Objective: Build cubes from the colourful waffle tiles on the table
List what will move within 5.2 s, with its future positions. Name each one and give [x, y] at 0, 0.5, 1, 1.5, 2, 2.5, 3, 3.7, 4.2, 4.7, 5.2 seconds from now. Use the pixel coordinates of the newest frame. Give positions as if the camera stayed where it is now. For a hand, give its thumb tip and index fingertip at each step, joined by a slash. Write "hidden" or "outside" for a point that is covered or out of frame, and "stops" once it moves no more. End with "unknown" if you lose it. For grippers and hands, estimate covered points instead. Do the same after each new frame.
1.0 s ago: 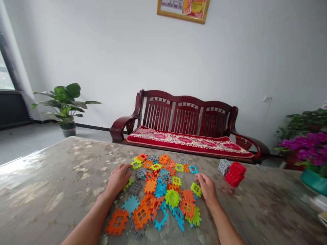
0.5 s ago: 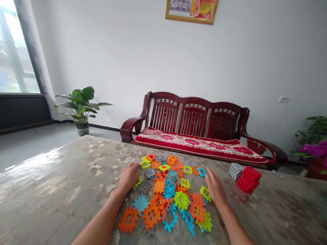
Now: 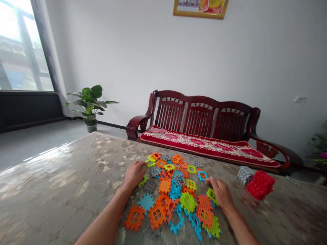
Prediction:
orange waffle tile: [204, 178] [204, 178] [204, 178] [204, 178] [204, 178] [204, 178] [204, 178] [205, 184] [205, 183] [210, 185] [219, 183]
blue frame tile: [203, 176] [201, 182] [201, 185] [202, 185] [202, 185] [202, 185] [202, 185] [211, 193] [215, 198] [228, 210] [228, 210]
left hand: [143, 169]/[147, 166] [143, 169]/[147, 166] [144, 168]/[147, 165] [144, 169]/[148, 167] [143, 171]/[146, 169] [142, 178]/[144, 173] stops
right hand: [211, 177]/[205, 180] [208, 179]/[201, 181] [208, 180]/[205, 181] [213, 182]/[209, 182] [215, 184]/[211, 182] [214, 188]/[210, 184] [212, 186]/[208, 179] [210, 183]/[205, 185] [213, 184]/[206, 175] [212, 186]/[208, 179] [223, 186]/[219, 182]

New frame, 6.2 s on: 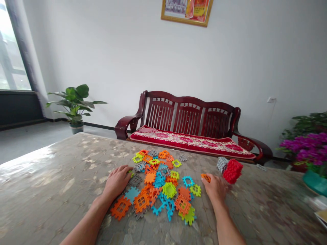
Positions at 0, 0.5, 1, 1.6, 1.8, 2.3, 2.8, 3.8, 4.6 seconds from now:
orange waffle tile: hidden [170, 178] [170, 178] [170, 178] [170, 178] [170, 178] [173, 175] [206, 177] [207, 177]
lime green window tile: [175, 175] [175, 175] [175, 175] [174, 174] [176, 174] [180, 175] [181, 175] stops
right hand: [204, 178]/[206, 176] [186, 177]/[182, 173] [175, 183]/[171, 173] [177, 180]/[175, 178] [178, 179]/[177, 178] [179, 176]/[177, 171] [174, 178]/[173, 172] [206, 179]/[213, 174] [181, 180]/[179, 174]

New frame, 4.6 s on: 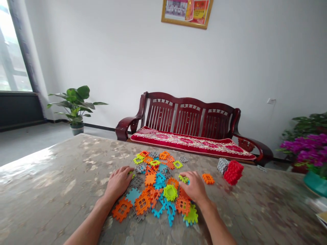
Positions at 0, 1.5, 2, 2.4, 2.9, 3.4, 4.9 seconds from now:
orange window tile: [173, 183] [177, 179] [180, 179] [179, 178] [205, 170] [208, 177] [207, 177]
left hand: [131, 173]/[134, 171] [131, 174]/[134, 171] [131, 173]/[134, 170] [131, 174]/[134, 171] [131, 173]/[134, 170] [131, 173]/[134, 170] [141, 175]/[141, 180]
right hand: [182, 181]/[180, 176] [182, 184]/[177, 175] [190, 182]/[182, 174] [182, 182]/[180, 172] [204, 172]/[210, 168] [207, 178]/[215, 174] [162, 187]/[158, 176]

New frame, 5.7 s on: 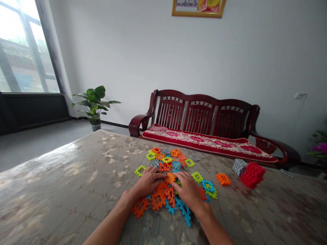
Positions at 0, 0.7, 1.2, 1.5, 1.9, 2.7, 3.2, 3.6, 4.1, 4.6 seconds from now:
solid orange tile: [171, 178] [219, 165] [223, 176] stops
orange frame tile: hidden hidden hidden hidden hidden [166, 188] [166, 188] [166, 188] [174, 182] [208, 174]
left hand: [160, 182]/[169, 177] [139, 165]/[141, 162] [141, 167]/[144, 164] stops
right hand: [175, 182]/[172, 174] [221, 169]/[225, 166] [228, 178]/[235, 176] [228, 180]/[233, 177] [224, 180]/[232, 176] [185, 182]/[183, 172] [180, 195]/[172, 188] [172, 198]/[162, 179] [176, 187]/[171, 170] [211, 176]/[205, 170]

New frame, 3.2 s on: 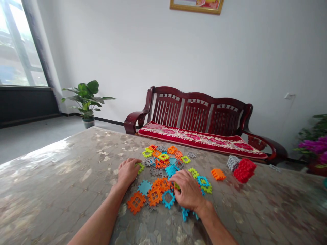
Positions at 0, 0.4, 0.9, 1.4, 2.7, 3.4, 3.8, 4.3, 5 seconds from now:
orange frame tile: [163, 184] [163, 184] [171, 179] [203, 170] [219, 171] stops
right hand: [176, 190]/[169, 184] [168, 194]/[158, 176] [172, 183]/[167, 167] [207, 172]/[201, 166] [222, 173]/[229, 169] [219, 175]/[225, 170] [219, 175]/[224, 170] [217, 176]/[224, 170] [219, 172]/[224, 165]

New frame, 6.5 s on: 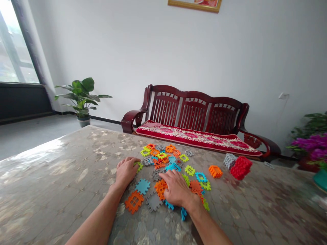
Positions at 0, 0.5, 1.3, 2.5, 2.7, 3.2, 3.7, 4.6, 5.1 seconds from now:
orange waffle tile: [161, 186] [164, 186] [169, 187] [199, 167] [199, 167] hidden hidden [196, 172] [198, 173]
orange window tile: [161, 191] [163, 192] [163, 191] [163, 190] [163, 190] [185, 167] stops
solid grey tile: [154, 201] [154, 201] [154, 201] [154, 201] [151, 199] [166, 201] stops
right hand: [167, 189]/[159, 176] [170, 191]/[162, 181] [168, 204]/[162, 186] [161, 198]/[164, 185] [161, 200]/[162, 183] [192, 163]/[191, 160] [197, 170]/[194, 167] [200, 174]/[196, 166] [200, 177]/[196, 168]

